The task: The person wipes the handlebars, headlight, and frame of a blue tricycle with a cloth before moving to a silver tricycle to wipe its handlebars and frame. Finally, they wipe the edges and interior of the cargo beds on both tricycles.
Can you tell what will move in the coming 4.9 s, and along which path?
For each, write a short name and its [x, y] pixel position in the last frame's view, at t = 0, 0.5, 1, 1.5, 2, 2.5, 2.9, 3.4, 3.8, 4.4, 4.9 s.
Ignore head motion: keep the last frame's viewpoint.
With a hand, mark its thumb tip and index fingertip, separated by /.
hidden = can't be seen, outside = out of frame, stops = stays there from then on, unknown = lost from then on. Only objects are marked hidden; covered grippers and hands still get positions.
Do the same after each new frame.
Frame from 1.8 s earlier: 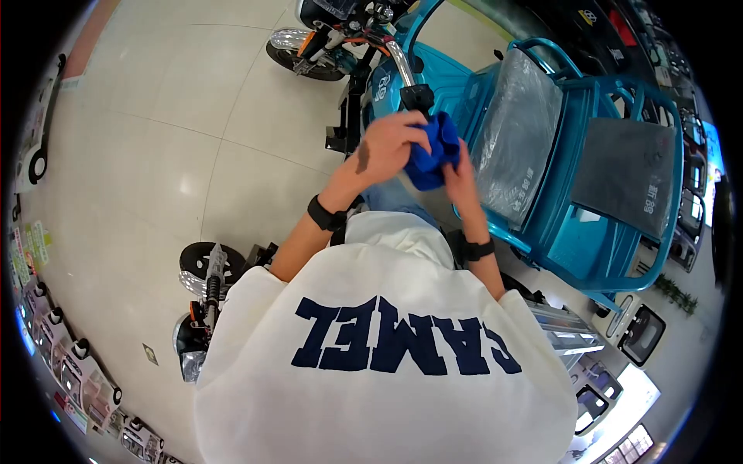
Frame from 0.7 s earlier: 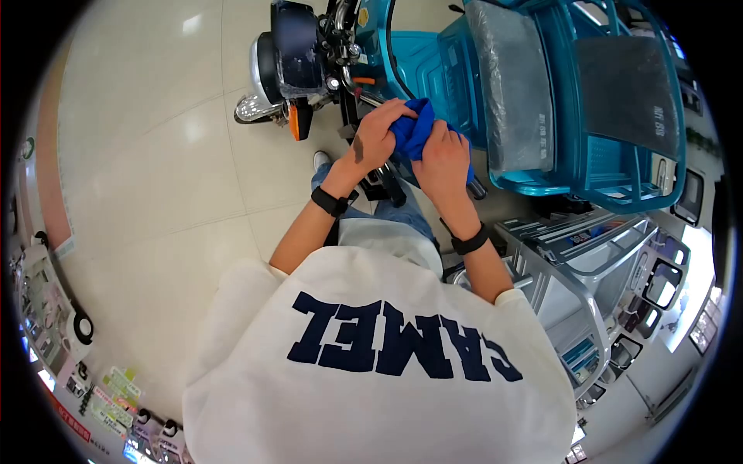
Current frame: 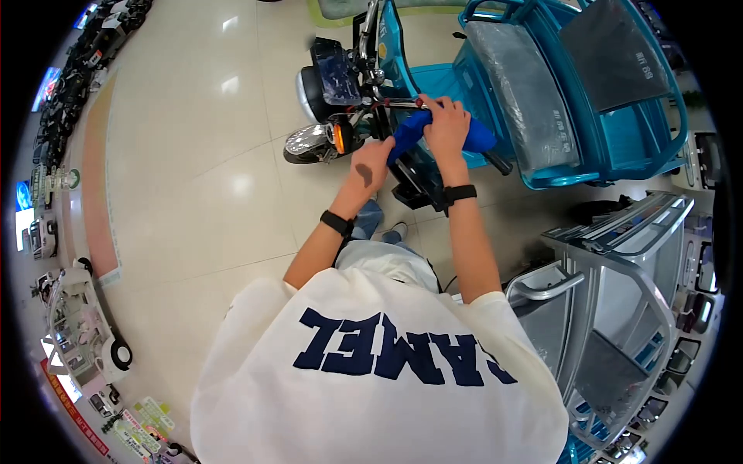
blue cleaning cloth: [427, 130] [411, 150] [304, 160] [280, 84] [302, 83] [307, 82] [305, 73] [291, 33] [323, 17] [374, 11] [369, 36]
left hand: [383, 156]/[392, 141] [356, 186]/[363, 176] [269, 158]/[282, 149] [249, 89]/[266, 76] [299, 77]/[319, 68] [307, 68]/[327, 64] [314, 50]/[322, 55] [302, 8]/[305, 16] outside/[339, 1] outside/[372, 6] [364, 27]/[370, 36]
right hand: [433, 118]/[423, 91] [433, 118]/[428, 94] [338, 152]/[334, 132] [300, 79]/[302, 59] [300, 89]/[315, 77] [308, 66]/[322, 62] [301, 61]/[311, 59] [286, 50]/[292, 53] [311, 36]/[317, 40] [359, 19]/[372, 22] [363, 43]/[375, 49]

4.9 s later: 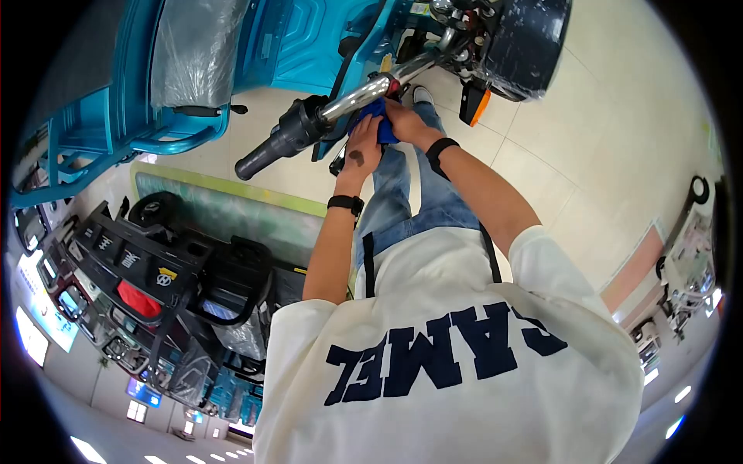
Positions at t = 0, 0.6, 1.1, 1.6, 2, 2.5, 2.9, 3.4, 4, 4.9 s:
blue cleaning cloth: [376, 121] [356, 206] [360, 94] [384, 56] [383, 51] [355, 107] [282, 155] [261, 196] [273, 215] [165, 217]
left hand: [376, 137]/[380, 112] [330, 195]/[338, 186] [341, 137]/[337, 97] [387, 62]/[377, 31] [393, 71]/[389, 45] [298, 180]/[299, 186] [260, 195]/[260, 190] [285, 251]/[281, 240] [284, 253]/[283, 239] [162, 259]/[150, 249]
right hand: [388, 119]/[379, 101] [375, 193]/[359, 188] [384, 115]/[373, 78] [394, 62]/[385, 38] [395, 51]/[384, 33] [405, 51]/[401, 40] [268, 163]/[248, 156] [230, 174]/[232, 155] [248, 191]/[229, 195] [167, 159]/[158, 156]

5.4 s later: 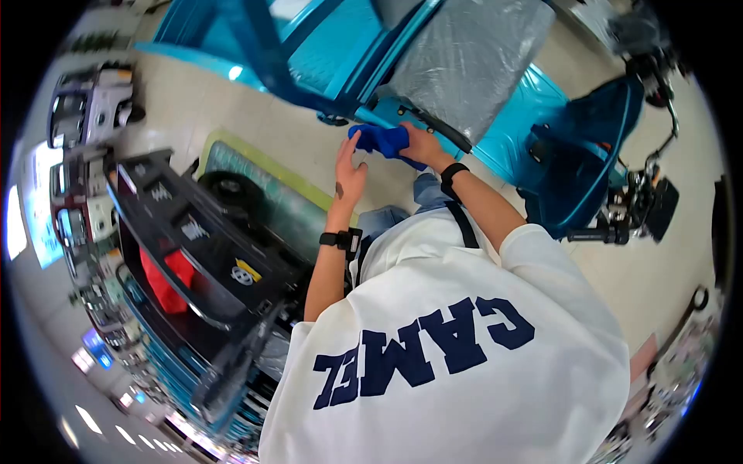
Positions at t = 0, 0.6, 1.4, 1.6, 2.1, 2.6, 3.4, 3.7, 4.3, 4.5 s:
blue cleaning cloth: [383, 140] [406, 141] [387, 132] [398, 137] [361, 177] [208, 74] [170, 49] [157, 46] [148, 44] [143, 43]
left hand: [360, 161]/[358, 128] [389, 137]/[411, 121] [371, 127]/[383, 105] [399, 142]/[413, 126] [339, 158]/[355, 152] [229, 79]/[226, 68] [182, 40]/[182, 40] [161, 42]/[163, 39] [147, 40]/[149, 38] [141, 41]/[144, 38]
right hand: [400, 147]/[401, 118] [414, 149]/[432, 133] [397, 141]/[399, 119] [422, 157]/[430, 134] [379, 179]/[366, 162] [236, 91]/[233, 65] [186, 63]/[184, 40] [173, 58]/[169, 42] [159, 50]/[156, 40] [150, 46]/[148, 39]

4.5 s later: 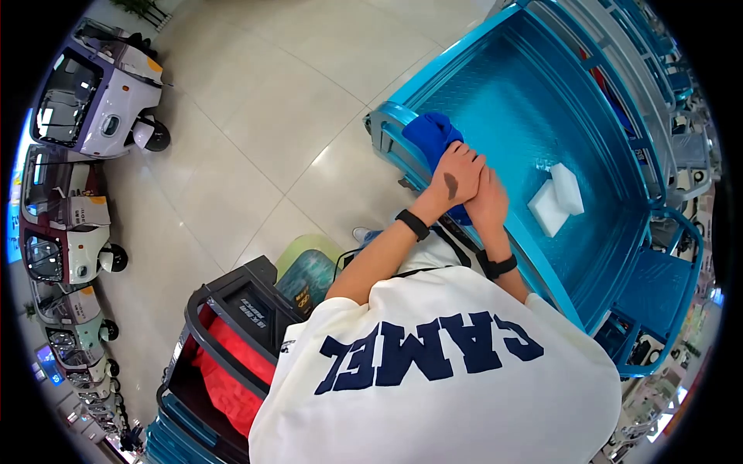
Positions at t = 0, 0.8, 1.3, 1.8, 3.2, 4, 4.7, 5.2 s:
blue cleaning cloth: [439, 144] [413, 125] [412, 129] [407, 128] [454, 71] [461, 62] [426, 99] [426, 99]
left hand: [481, 169]/[480, 162] [430, 116]/[429, 119] [418, 119]/[419, 129] [415, 125]/[420, 133] [471, 69]/[474, 70] [484, 55]/[483, 62] [437, 91]/[445, 98] [421, 92]/[440, 101]
right hand: [469, 184]/[478, 170] [427, 148]/[442, 117] [430, 140]/[441, 120] [425, 140]/[441, 125] [428, 81]/[451, 87] [441, 71]/[468, 73] [414, 98]/[426, 108] [415, 100]/[425, 111]

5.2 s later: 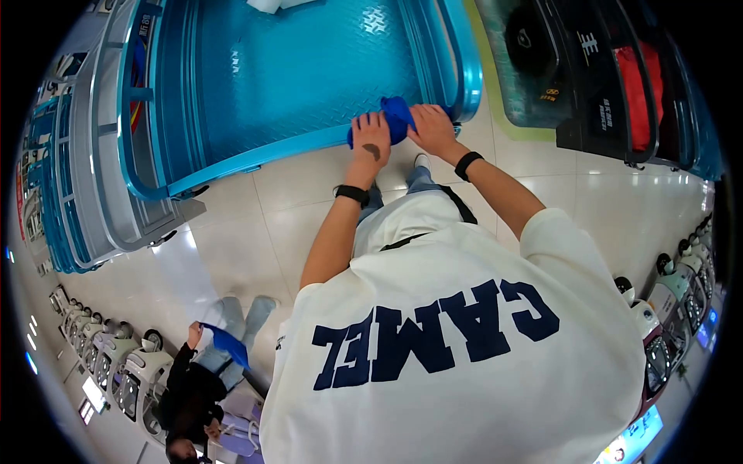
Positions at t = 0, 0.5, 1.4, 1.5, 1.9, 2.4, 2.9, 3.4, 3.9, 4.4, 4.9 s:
blue cleaning cloth: [392, 119] [310, 136] [177, 191] [180, 193] [183, 193] [169, 197] [135, 181] [120, 153] [121, 139] [131, 168] [139, 161]
left hand: [385, 133]/[378, 109] [298, 149]/[292, 130] [174, 218]/[172, 203] [173, 218]/[172, 202] [171, 212]/[174, 197] [161, 210]/[162, 198] [154, 205]/[143, 189] [135, 168]/[121, 157] [137, 155]/[122, 143] [147, 180]/[140, 165] [160, 181]/[151, 159]
right hand: [408, 124]/[409, 106] [320, 143]/[323, 121] [189, 192]/[184, 169] [192, 193]/[185, 167] [193, 188]/[191, 170] [179, 190]/[170, 174] [137, 188]/[125, 183] [125, 150]/[119, 146] [126, 134]/[120, 131] [129, 181]/[126, 170] [133, 169]/[131, 159]

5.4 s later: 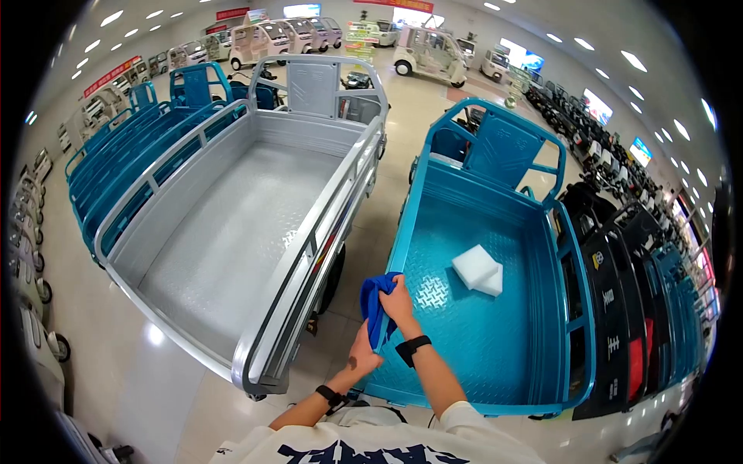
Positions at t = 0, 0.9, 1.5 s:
blue cleaning cloth: [377, 302] [378, 323] [370, 346]
left hand: [379, 355]/[366, 316] [374, 362]/[363, 335] [366, 371]/[364, 342]
right hand: [379, 289]/[394, 277] [391, 312]/[403, 306] [372, 359]/[387, 356]

